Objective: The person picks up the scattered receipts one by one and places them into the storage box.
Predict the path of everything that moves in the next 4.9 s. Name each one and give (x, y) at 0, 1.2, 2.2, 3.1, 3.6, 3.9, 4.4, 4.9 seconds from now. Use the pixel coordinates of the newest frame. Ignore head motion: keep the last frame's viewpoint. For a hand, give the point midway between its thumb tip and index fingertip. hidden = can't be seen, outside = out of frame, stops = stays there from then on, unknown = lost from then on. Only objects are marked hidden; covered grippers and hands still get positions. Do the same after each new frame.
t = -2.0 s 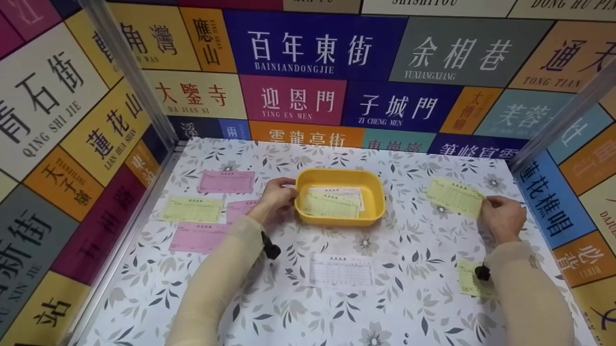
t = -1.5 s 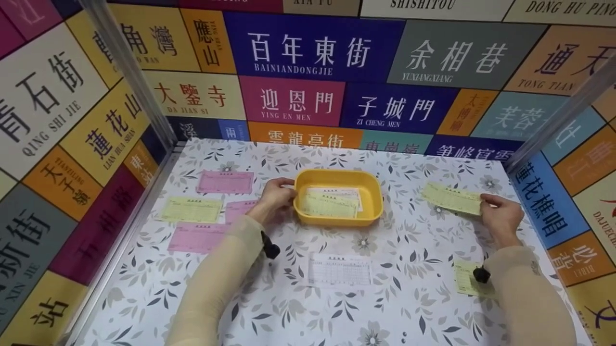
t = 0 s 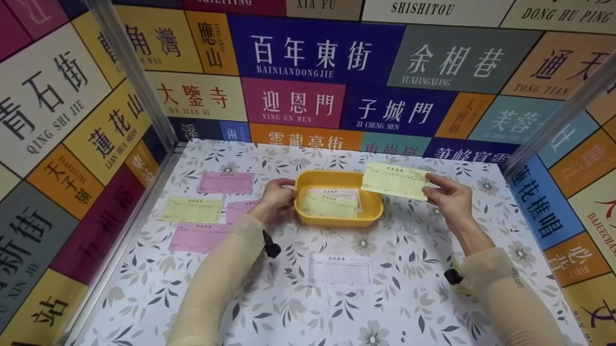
yellow receipt: (396, 181) (331, 195) (327, 205) stops
right hand: (430, 177) (361, 185) (376, 186) (411, 200) (428, 215) (439, 222) (468, 238) (503, 258)

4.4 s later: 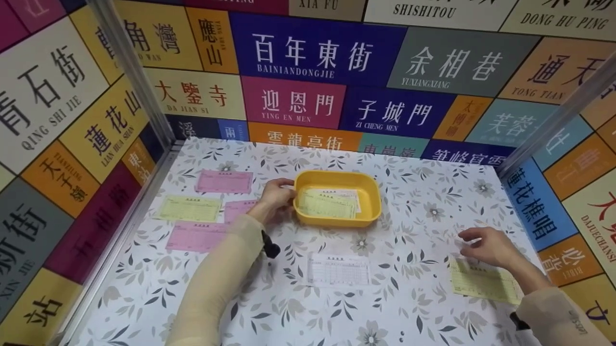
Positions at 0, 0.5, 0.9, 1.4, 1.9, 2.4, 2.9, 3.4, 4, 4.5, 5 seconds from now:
yellow receipt: (483, 282) (483, 282) (483, 282) (483, 282) (483, 279) (485, 282) (478, 263) (463, 240) (441, 218) (421, 210) (401, 193)
right hand: (465, 239) (499, 259) (511, 269) (511, 272) (512, 274) (512, 271) (511, 257) (501, 235) (480, 216) (449, 201) (428, 182)

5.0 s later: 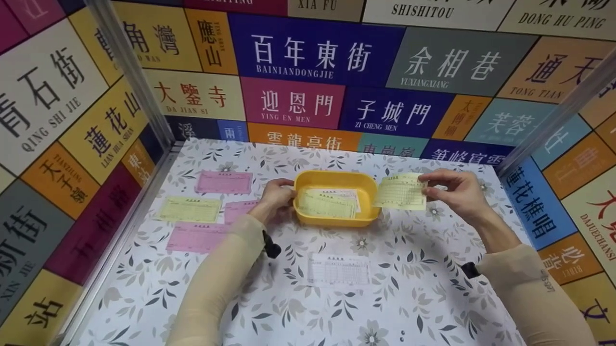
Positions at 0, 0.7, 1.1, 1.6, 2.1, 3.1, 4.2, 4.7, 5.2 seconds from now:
yellow receipt: (400, 192) (367, 202) (347, 192) (330, 199) (328, 205) stops
right hand: (427, 182) (397, 193) (380, 183) (360, 188) (366, 186) (379, 215) (372, 258) stops

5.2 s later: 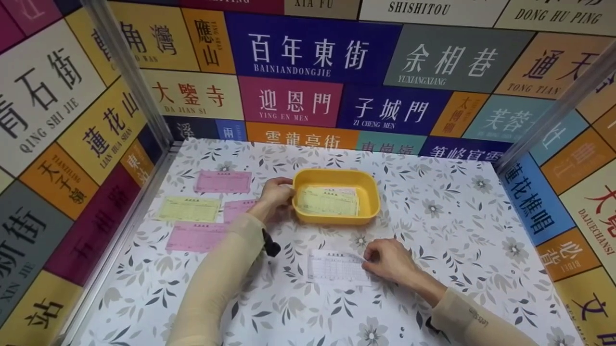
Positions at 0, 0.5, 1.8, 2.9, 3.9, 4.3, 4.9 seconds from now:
white receipt: (339, 266) (334, 280) (347, 264) (350, 204) (326, 196) (326, 199) (328, 200)
right hand: (371, 258) (368, 257) (369, 240) (382, 195) (352, 185) (355, 184) (377, 176)

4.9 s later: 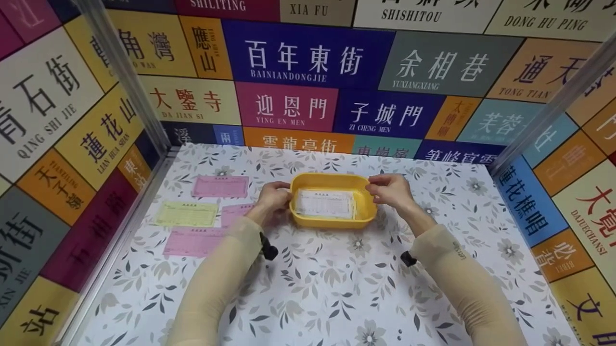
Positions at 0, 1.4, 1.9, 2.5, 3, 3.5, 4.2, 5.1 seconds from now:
left hand: (298, 190) (299, 190) (298, 189) (280, 181) (244, 180) (204, 184) (173, 196) (170, 199)
right hand: (373, 179) (378, 193) stops

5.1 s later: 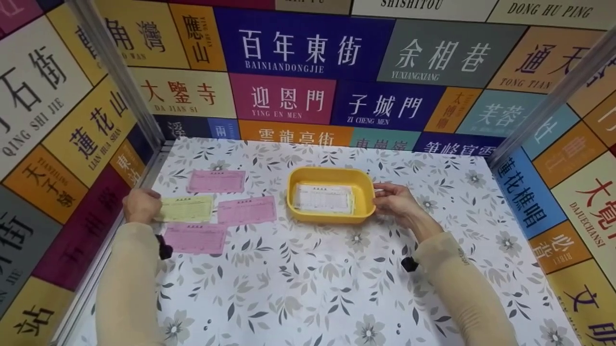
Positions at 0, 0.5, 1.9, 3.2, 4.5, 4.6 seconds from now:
yellow receipt: (185, 209) (182, 210) (191, 181) (281, 175) (331, 198) (332, 198)
left hand: (165, 195) (162, 192) (170, 176) (260, 165) (319, 182) (319, 181)

